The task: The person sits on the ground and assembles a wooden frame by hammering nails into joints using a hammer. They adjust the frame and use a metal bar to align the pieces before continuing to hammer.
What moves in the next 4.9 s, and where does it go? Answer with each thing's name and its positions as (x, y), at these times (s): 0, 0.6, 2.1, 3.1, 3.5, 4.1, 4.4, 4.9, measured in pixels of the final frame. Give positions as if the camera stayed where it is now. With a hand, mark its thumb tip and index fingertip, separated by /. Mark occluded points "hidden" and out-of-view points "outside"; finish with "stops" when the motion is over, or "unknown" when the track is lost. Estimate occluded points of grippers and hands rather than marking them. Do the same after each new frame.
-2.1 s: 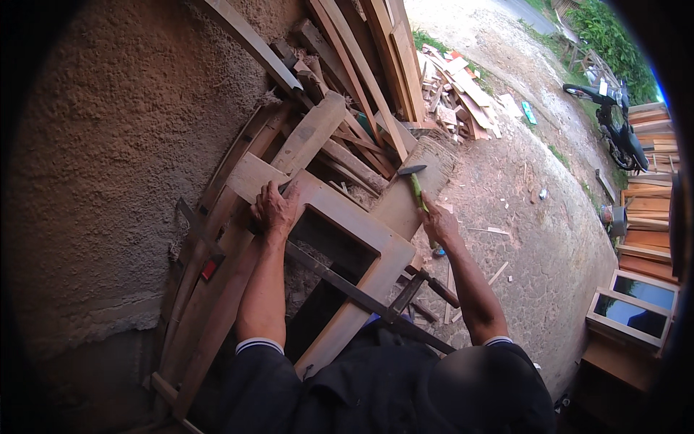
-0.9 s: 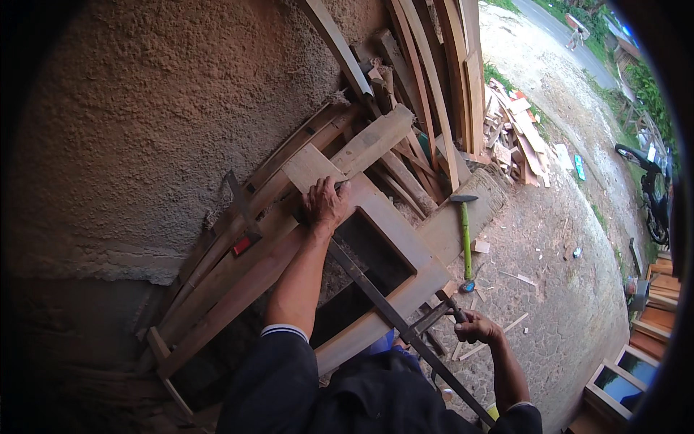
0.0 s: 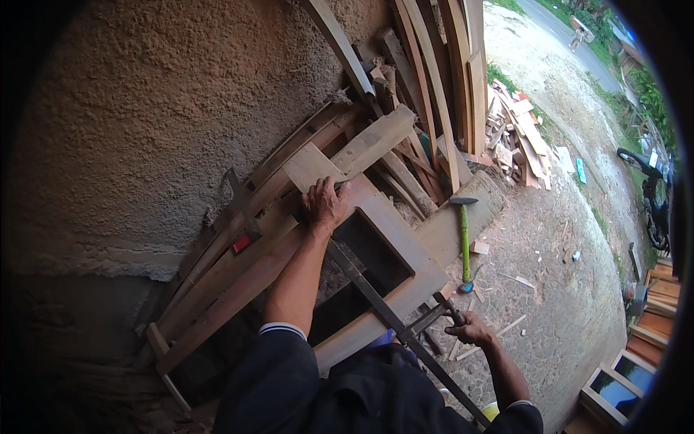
long metal bar clamp: (401, 331) (402, 331) (404, 338) (448, 226) (451, 215) (444, 207) (438, 205) (347, 261)
pinkish wooden window frame with glass: (345, 285) (345, 285) (345, 285) (345, 285) (345, 285) (345, 285) (345, 285) (233, 359)
left hand: (347, 185)/(333, 182) (347, 185)/(333, 182) (343, 183)/(329, 181) (282, 206)/(271, 193) (252, 306)/(245, 298) (275, 371)/(265, 366) (268, 388)/(265, 388) (256, 401)/(260, 384)
right hand: (447, 328)/(446, 314) (450, 329)/(452, 314) (443, 363)/(448, 362) (477, 258)/(484, 269) (476, 238)/(484, 241) (476, 228)/(484, 227) (479, 213)/(485, 203) (294, 252)/(289, 236)

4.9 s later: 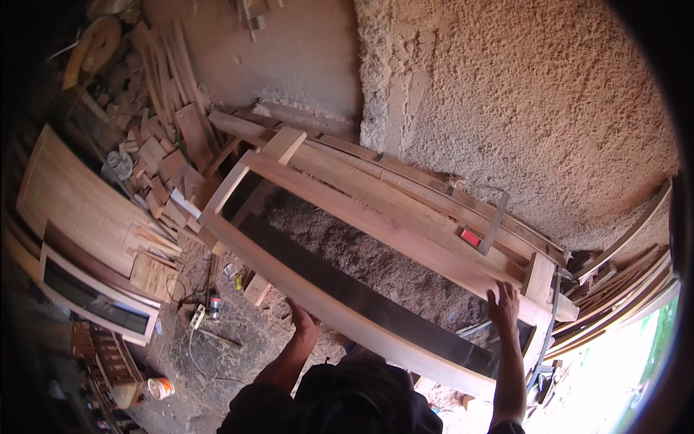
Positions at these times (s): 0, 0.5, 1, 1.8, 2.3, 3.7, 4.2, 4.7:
pinkish wooden window frame with glass: (358, 271) (399, 294) (471, 360) outside hidden hidden hidden hidden
right hand: (490, 294)/(497, 283) (457, 259)/(463, 270) (529, 335)/(542, 335) unknown

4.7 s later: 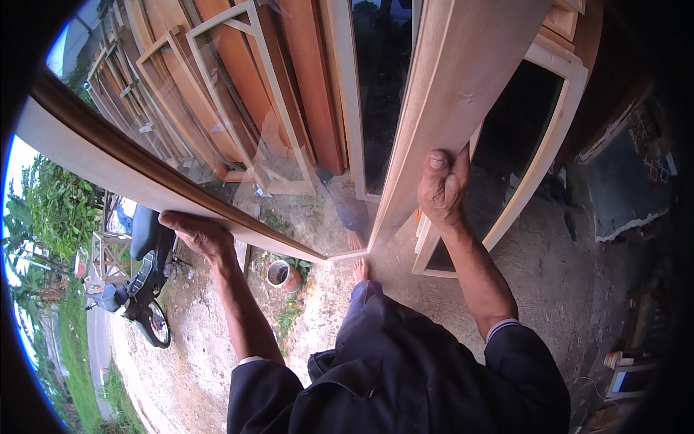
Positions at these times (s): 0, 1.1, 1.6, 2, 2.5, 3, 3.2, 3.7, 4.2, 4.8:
pinkish wooden window frame with glass: (304, 152) (369, 54) (375, 49) (376, 46) (374, 48) (390, 53) stops
pale wooden window frame with glass: (510, 163) (510, 163) (510, 163) (510, 163) (510, 163) (510, 163) (510, 163) (509, 147) (511, 150) (514, 162)
left hand: (162, 222)/(179, 197) (308, 80)/(319, 95) (320, 71)/(331, 84) (330, 65)/(330, 69) (338, 63)/(334, 64) (394, 94)/(395, 89) (444, 92)/(445, 84) (475, 93)/(464, 85) (479, 103)/(473, 100) (449, 130)/(451, 107)
right hand: (429, 155)/(441, 116) (427, 85)/(439, 90) (427, 72)/(435, 75) (427, 70)/(438, 73) (420, 74)/(442, 68) (386, 195)/(393, 191) (400, 239)/(406, 238) (416, 300)/(422, 299) (440, 282)/(445, 281) (567, 211)/(570, 207)

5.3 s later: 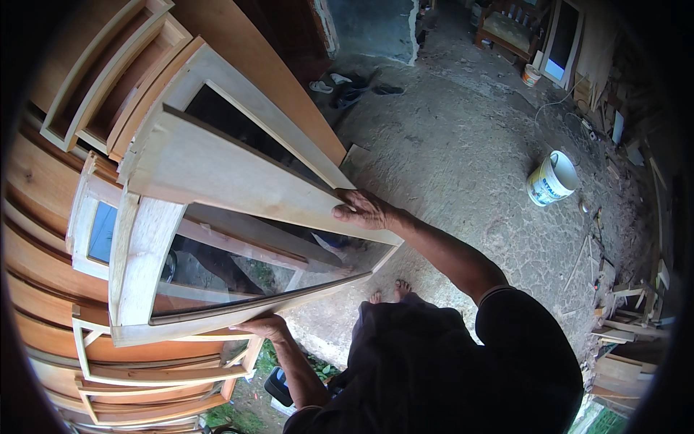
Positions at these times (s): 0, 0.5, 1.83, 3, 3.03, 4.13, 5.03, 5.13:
pale wooden window frame with glass: (255, 255) (264, 285) (540, 221) (639, 218) (641, 218) (667, 207) (661, 230) (661, 230)
left hand: (244, 313)/(230, 307) (276, 285)/(280, 275) (480, 205)/(475, 192) (623, 217)/(621, 224) (625, 216)/(623, 225) (656, 205)/(659, 210) stops
right hand: (331, 215)/(336, 207) (342, 276)/(348, 257) (603, 242)/(604, 234) (659, 239)/(663, 244) (659, 239)/(663, 243) unknown

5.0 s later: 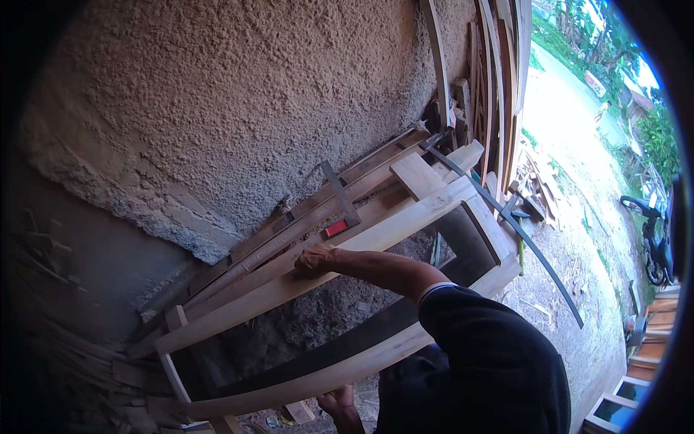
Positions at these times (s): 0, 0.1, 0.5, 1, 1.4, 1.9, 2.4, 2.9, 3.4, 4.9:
pale wooden window frame with glass: (342, 309) (340, 309) (336, 312) (365, 281) stops
metal try square with red handle: (345, 204) (345, 204) (345, 204) (343, 195) (355, 174) (484, 253) (509, 252) (507, 243) stops
left hand: (312, 382)/(319, 369) (313, 381)/(318, 369) (317, 376)/(325, 365) (302, 393)/(320, 388) (328, 362)/(327, 359) (475, 310)/(476, 287) (491, 302)/(497, 272) (486, 295)/(495, 269) stops
right hand: (295, 277)/(305, 270) (294, 275)/(303, 268) (300, 274)/(310, 267) (349, 214)/(355, 208) (352, 189)/(357, 190) (483, 283)/(478, 271) (505, 278)/(501, 268) (499, 278)/(495, 266) (503, 271)/(499, 263) (496, 273)/(494, 267)

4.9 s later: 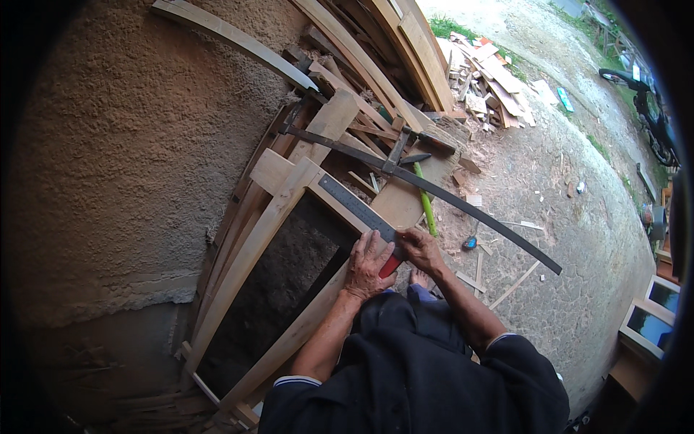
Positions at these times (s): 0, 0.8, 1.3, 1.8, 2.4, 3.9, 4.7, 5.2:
long metal bar clamp: (404, 175) (404, 175) (404, 175) (404, 175) (404, 175) (406, 170) (400, 169) (392, 233)
metal try square with red handle: (372, 220) (373, 218) (247, 216) (220, 255) (222, 257) (208, 260) stops
left hand: (394, 273)/(392, 244) (399, 270)/(395, 241) (276, 242)/(273, 233) (232, 270)/(230, 266) (233, 271)/(232, 265) (388, 269)/(367, 242) (394, 265)/(376, 242) (368, 257)/(381, 249)
right hand: (401, 242)/(398, 234) (409, 240)/(407, 231) (280, 224)/(276, 210) (314, 247)/(315, 229) (321, 251)/(325, 234) (455, 200)/(462, 183) (446, 207)/(462, 210) (440, 299)/(459, 302)

